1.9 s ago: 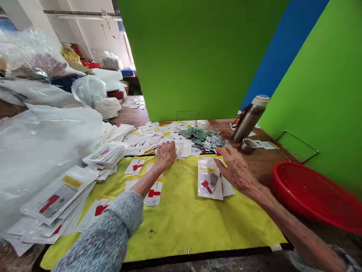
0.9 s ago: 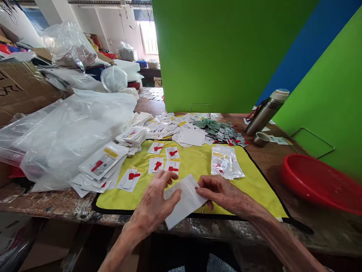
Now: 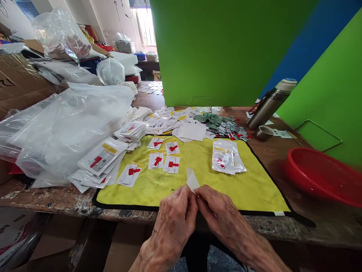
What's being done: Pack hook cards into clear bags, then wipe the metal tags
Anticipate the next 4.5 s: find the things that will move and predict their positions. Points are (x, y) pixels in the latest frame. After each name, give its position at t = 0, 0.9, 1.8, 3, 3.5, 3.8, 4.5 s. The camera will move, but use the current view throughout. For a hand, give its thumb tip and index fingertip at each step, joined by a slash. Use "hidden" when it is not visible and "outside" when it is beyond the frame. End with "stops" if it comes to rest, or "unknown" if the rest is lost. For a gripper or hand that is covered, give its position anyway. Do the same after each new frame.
clear bag with white backing: (192, 182) (203, 199) (197, 205) (183, 207) (185, 207) (174, 199) (156, 186)
left hand: (190, 198)/(193, 211) (194, 190)/(198, 185) (199, 216)/(196, 192) (189, 223)/(180, 190) (190, 218)/(182, 190) (173, 200)/(176, 192) (165, 170)/(168, 173)
right hand: (200, 200)/(194, 206) (212, 200)/(200, 198) (192, 198)/(196, 206) (174, 209)/(176, 210) (173, 206)/(182, 215) (176, 189)/(180, 197) (170, 167)/(174, 160)

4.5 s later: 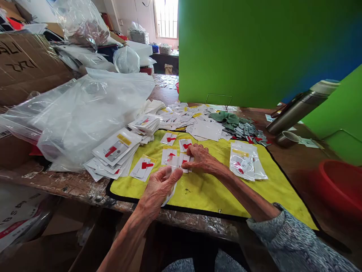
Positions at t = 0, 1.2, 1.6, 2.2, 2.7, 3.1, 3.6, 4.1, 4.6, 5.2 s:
clear bag with white backing: (171, 184) (172, 185) (172, 185) (172, 184) (172, 185) (172, 185) (172, 184) (171, 184) (172, 183) (178, 173)
left hand: (183, 168)/(184, 172) (186, 172)/(185, 170) (186, 173)/(184, 169) (185, 171)/(184, 168) (184, 171)/(184, 167) (184, 171)/(183, 168) (182, 171)/(182, 169) (183, 172)/(182, 172) (183, 171)/(182, 170) (188, 178)/(183, 168)
right hand: (183, 165)/(187, 158) (182, 164)/(187, 156) (182, 165)/(187, 158) (182, 166)/(186, 159) (181, 166)/(187, 159) (180, 165)/(183, 157) (179, 167)/(181, 158) (194, 150)/(188, 152) (184, 161)/(188, 154) (185, 162)/(185, 157)

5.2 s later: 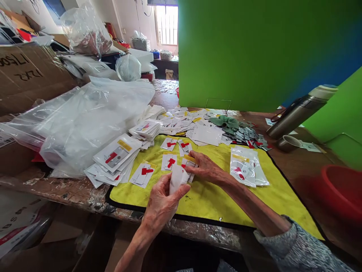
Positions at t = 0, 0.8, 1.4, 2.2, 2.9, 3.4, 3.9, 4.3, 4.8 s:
clear bag with white backing: (178, 180) (199, 196) (206, 197) (209, 205) (209, 217) (225, 220) (214, 237) (213, 241) (216, 221)
white card with red hook: (188, 168) (211, 179) (211, 186) (211, 193) (205, 195) (207, 212) (209, 235) (207, 239) (211, 223)
left hand: (188, 184)/(183, 174) (203, 201)/(197, 175) (208, 203)/(202, 176) (215, 215)/(210, 179) (212, 191)/(196, 200) (214, 205)/(213, 222) (217, 197)/(209, 207) (222, 203)/(210, 213) (214, 184)/(205, 195)
right hand: (185, 168)/(185, 162) (206, 175)/(207, 169) (210, 180)/(216, 184) (207, 198)/(218, 204) (206, 198)/(219, 207) (214, 202)/(230, 216) (214, 215)/(227, 220) (213, 224)/(214, 228) (216, 197)/(216, 205)

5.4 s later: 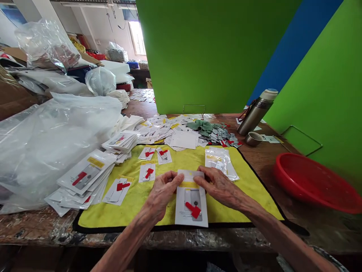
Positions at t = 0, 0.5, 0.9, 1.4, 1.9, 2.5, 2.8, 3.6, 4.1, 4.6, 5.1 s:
clear bag with white backing: (191, 199) (213, 166) stops
white card with red hook: (192, 202) (215, 171) stops
clear bag with white backing: hidden (187, 139) (185, 139) (176, 189) (180, 197) (187, 212) (185, 196) (178, 188) (190, 205) (184, 206) (181, 210)
left hand: (189, 174)/(184, 182) (183, 143)/(178, 139) (177, 139)/(179, 139) (183, 174)/(186, 173) (171, 191)/(169, 187) (184, 204)/(175, 215) (179, 205)/(174, 217) (180, 208)/(179, 221) (181, 200)/(185, 196) (183, 210)/(170, 175) (185, 218)/(180, 198)
right hand: (196, 177)/(204, 184) (207, 146)/(204, 145) (189, 139)/(187, 135) (187, 171)/(185, 168) (182, 193)/(193, 204) (178, 213)/(194, 222) (185, 209)/(178, 211) (185, 208)/(181, 210) (196, 212)/(185, 207) (181, 206)/(184, 211) (174, 210)/(174, 199)

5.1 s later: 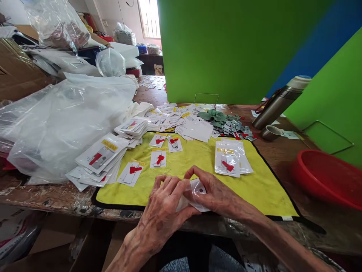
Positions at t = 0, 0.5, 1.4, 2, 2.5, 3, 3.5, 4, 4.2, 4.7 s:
clear bag with white backing: (193, 196) (138, 172) (149, 172) (171, 176) (174, 180) (181, 185) (184, 184) (184, 204) (181, 192) (186, 189)
white card with red hook: (158, 159) (158, 159) (155, 154) (197, 172) (197, 174) (190, 178) (185, 180) (179, 204) (178, 196) (186, 193)
left hand: (196, 205)/(194, 185) (143, 153)/(147, 158) (147, 158)/(149, 160) (181, 184)/(172, 165) (182, 188)/(177, 165) (187, 192)/(185, 168) (189, 193)/(185, 168) (187, 182)/(181, 189) (180, 171)/(175, 179) (187, 164)/(180, 170)
right hand: (186, 196)/(186, 186) (171, 158)/(169, 161) (158, 156)/(157, 157) (194, 170)/(193, 173) (200, 168)/(201, 174) (187, 178)/(190, 170) (183, 176)/(188, 178) (180, 201)/(183, 200) (185, 170)/(185, 180) (191, 169)/(200, 176)

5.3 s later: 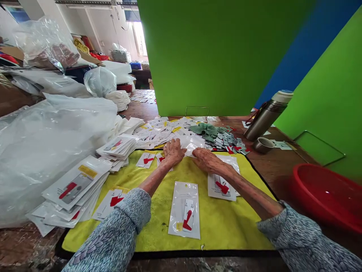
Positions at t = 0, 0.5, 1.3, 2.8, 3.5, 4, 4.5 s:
clear bag with white backing: (192, 147) (186, 153) (169, 201) (172, 227) (164, 235) (137, 244) (103, 235)
left hand: (185, 150)/(182, 147) (178, 144)/(170, 145) (176, 208)/(175, 216) (167, 217)/(175, 209) (176, 248)/(164, 217) (148, 253)/(138, 219) (113, 235)/(112, 221)
right hand: (196, 161)/(193, 162) (190, 150)/(190, 156) (173, 207)/(185, 215) (183, 236)/(181, 238) (158, 232)/(166, 238) (133, 250)/(133, 246) (132, 205)/(132, 212)

